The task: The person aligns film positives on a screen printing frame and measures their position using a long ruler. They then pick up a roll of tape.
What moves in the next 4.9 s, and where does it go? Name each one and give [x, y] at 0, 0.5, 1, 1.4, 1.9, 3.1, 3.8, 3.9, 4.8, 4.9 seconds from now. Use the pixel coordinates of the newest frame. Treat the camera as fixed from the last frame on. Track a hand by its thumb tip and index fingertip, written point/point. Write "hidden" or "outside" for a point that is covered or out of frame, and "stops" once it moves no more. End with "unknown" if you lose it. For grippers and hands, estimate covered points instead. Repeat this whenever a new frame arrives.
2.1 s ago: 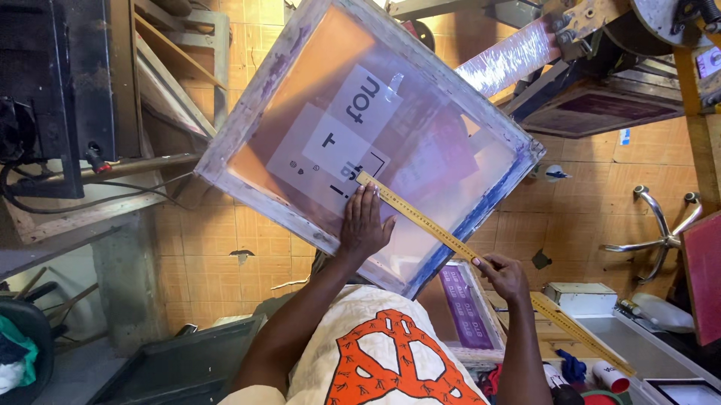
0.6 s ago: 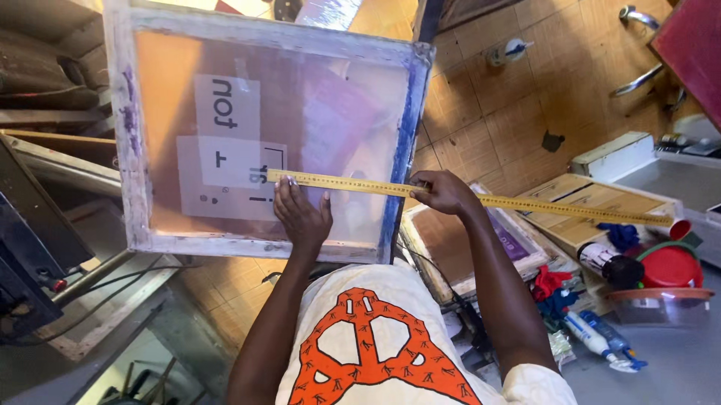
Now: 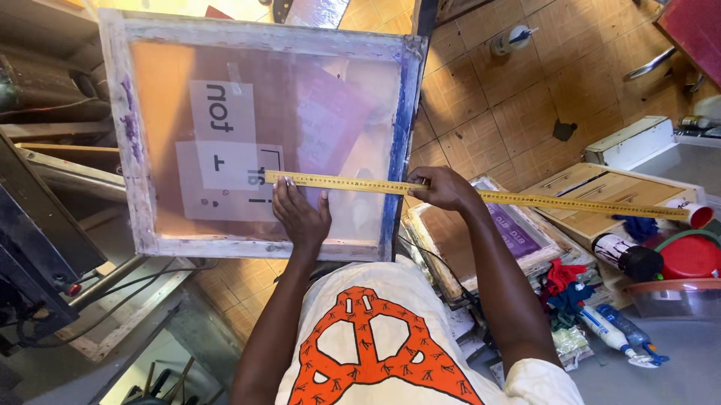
long yellow ruler: [475, 195] [476, 197] [468, 201] [465, 197] [451, 145] [435, 121] [437, 123] [434, 123] stops
left hand: [324, 192]/[290, 182] [326, 194]/[290, 181] [322, 197]/[288, 185] [320, 204]/[287, 188] [304, 143]/[266, 126] [303, 133]/[265, 119] stops
right hand: [414, 195]/[411, 186] [412, 192]/[408, 181] [407, 197]/[411, 186] [413, 194]/[422, 193] [402, 142]/[413, 137] [399, 129]/[422, 112] [412, 129]/[418, 124] [410, 128]/[416, 123] stops

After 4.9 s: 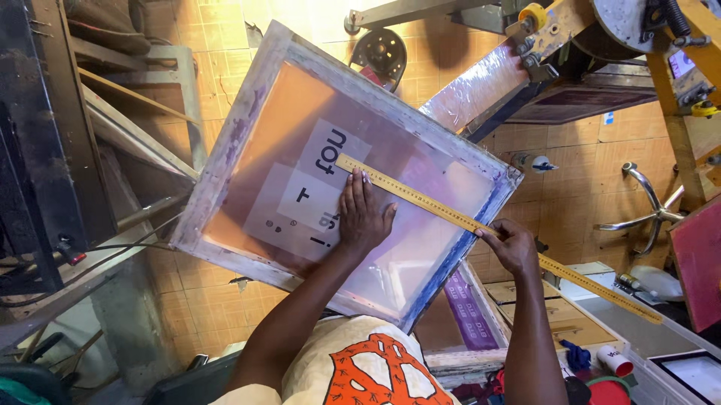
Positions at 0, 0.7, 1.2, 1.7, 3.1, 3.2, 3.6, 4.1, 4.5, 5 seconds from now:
long yellow ruler: [499, 239] [500, 240] [499, 241] [501, 240] [519, 247] [520, 247] [519, 250] [518, 252] [525, 257] [515, 253]
right hand: [478, 233]/[488, 232] [478, 233]/[489, 233] [476, 234]/[487, 234] [476, 234]/[486, 234] [487, 240]/[491, 228] [487, 239]/[490, 228] [479, 237]/[483, 228] [478, 240]/[485, 231] [479, 240]/[487, 226] [492, 254]/[510, 236]

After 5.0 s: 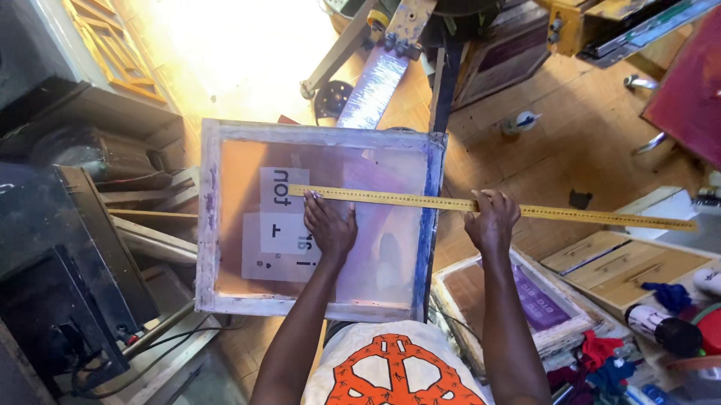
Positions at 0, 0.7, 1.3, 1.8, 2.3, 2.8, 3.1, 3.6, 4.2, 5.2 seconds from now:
long yellow ruler: [487, 207] [501, 240] [511, 275] [510, 267] [511, 267] [515, 266] [517, 265] [521, 294] [471, 317] [532, 333]
left hand: [354, 206]/[318, 195] [360, 235]/[321, 222] [384, 283]/[352, 266] [379, 275]/[347, 258] [380, 273]/[347, 257] [382, 272]/[348, 257] [382, 272]/[348, 255] [383, 273]/[350, 256] [525, 344]/[504, 352] [530, 328]/[528, 326]
right hand: [467, 217]/[472, 194] [471, 248]/[478, 233] [483, 279]/[489, 272] [478, 270]/[483, 263] [477, 268]/[485, 261] [468, 268]/[471, 255] [457, 268]/[458, 253] [459, 285]/[459, 275] [499, 345]/[519, 335] [514, 331]/[528, 346]

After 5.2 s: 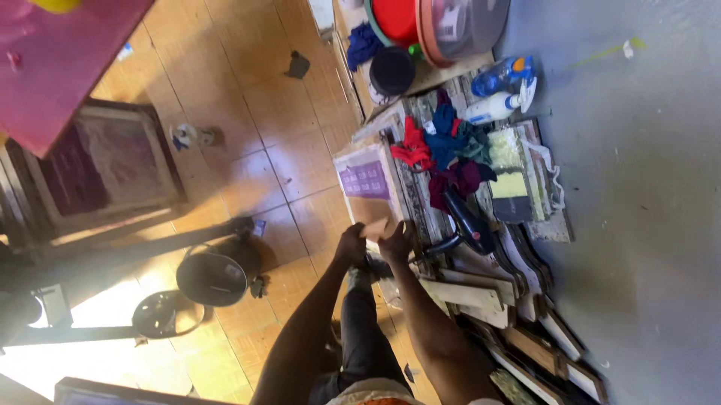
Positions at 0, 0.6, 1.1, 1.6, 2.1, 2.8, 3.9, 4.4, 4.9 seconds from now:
long yellow ruler: [374, 230] [351, 234] [364, 241] [383, 239] [365, 249] [340, 239] outside outside outside
screen frame with purple DTB stencil: [372, 197] [364, 200] [360, 204] [348, 200] [337, 207] [319, 208] [377, 209] [271, 331] [208, 404]
black hair dryer: [466, 224] [466, 224] [466, 224] [466, 224] [444, 229] [445, 218] stops
left hand: [365, 234]/[368, 229] [351, 244]/[351, 232] [366, 247]/[362, 230] [375, 246]/[376, 234] [369, 255]/[366, 241] [339, 245]/[340, 232] outside outside outside
right hand: [376, 238]/[401, 219] [378, 238]/[383, 218] [376, 250]/[378, 226] [387, 246]/[400, 253] [449, 259]/[447, 254] [342, 275]/[349, 257] outside unknown

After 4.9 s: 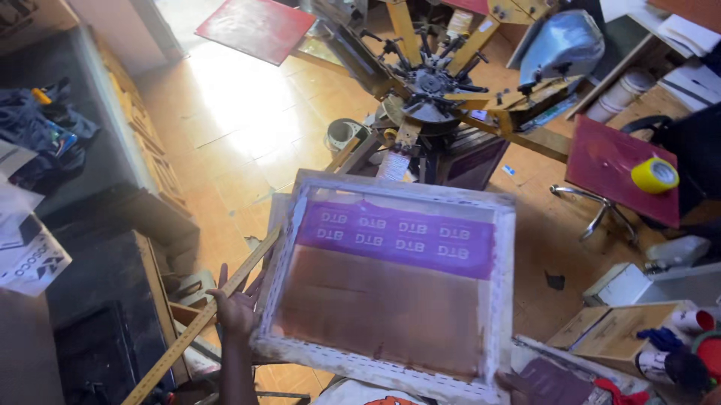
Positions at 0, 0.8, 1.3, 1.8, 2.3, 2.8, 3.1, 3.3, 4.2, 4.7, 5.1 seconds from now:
long yellow ruler: [225, 295] [225, 301] [236, 297] [240, 290] [250, 298] [251, 291] [239, 258] [296, 225] [537, 260] [660, 304] [662, 245]
screen frame with purple DTB stencil: [385, 283] [362, 272] [370, 269] [370, 262] [375, 272] [375, 278] [382, 278] [387, 279] [319, 273] stops
left hand: [207, 291]/[221, 265] [205, 305]/[217, 281] [213, 300]/[226, 276] [210, 304]/[223, 281] [225, 310]/[237, 290] [217, 316]/[225, 295] [191, 322]/[206, 301] [190, 334]/[220, 317] [542, 297]/[540, 304] [640, 319]/[622, 319] [646, 272]/[629, 277]
right hand: [494, 366]/[489, 355] [461, 312]/[457, 311] [480, 305]/[475, 320] [485, 299]/[478, 309] [488, 313]/[483, 321] [470, 312]/[468, 311] [462, 320]/[461, 319] [465, 316]/[461, 314] [558, 384]/[564, 378] [641, 379]/[647, 370] [646, 307]/[655, 299]

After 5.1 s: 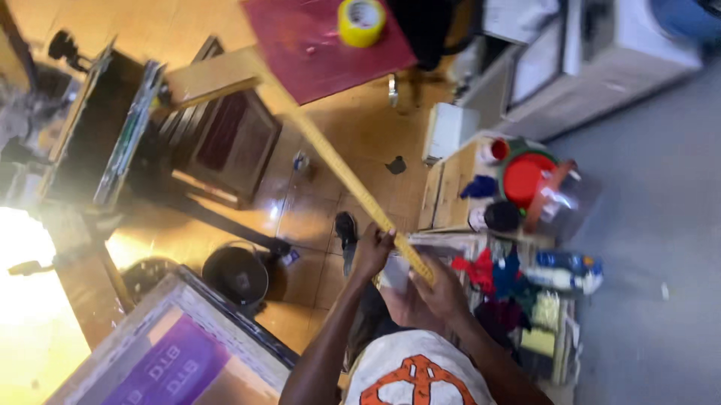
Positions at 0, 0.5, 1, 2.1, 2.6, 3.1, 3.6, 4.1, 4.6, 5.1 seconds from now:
long yellow ruler: [377, 216] [339, 65] [322, 21] outside outside outside hidden hidden hidden hidden
left hand: [395, 229]/[389, 236] [352, 94]/[348, 100] [331, 66]/[327, 55] [407, 40]/[404, 38] outside outside outside outside outside outside
right hand: [410, 274]/[415, 254] [362, 113]/[365, 96] [337, 81]/[330, 54] [407, 40]/[399, 27] outside outside outside outside outside outside

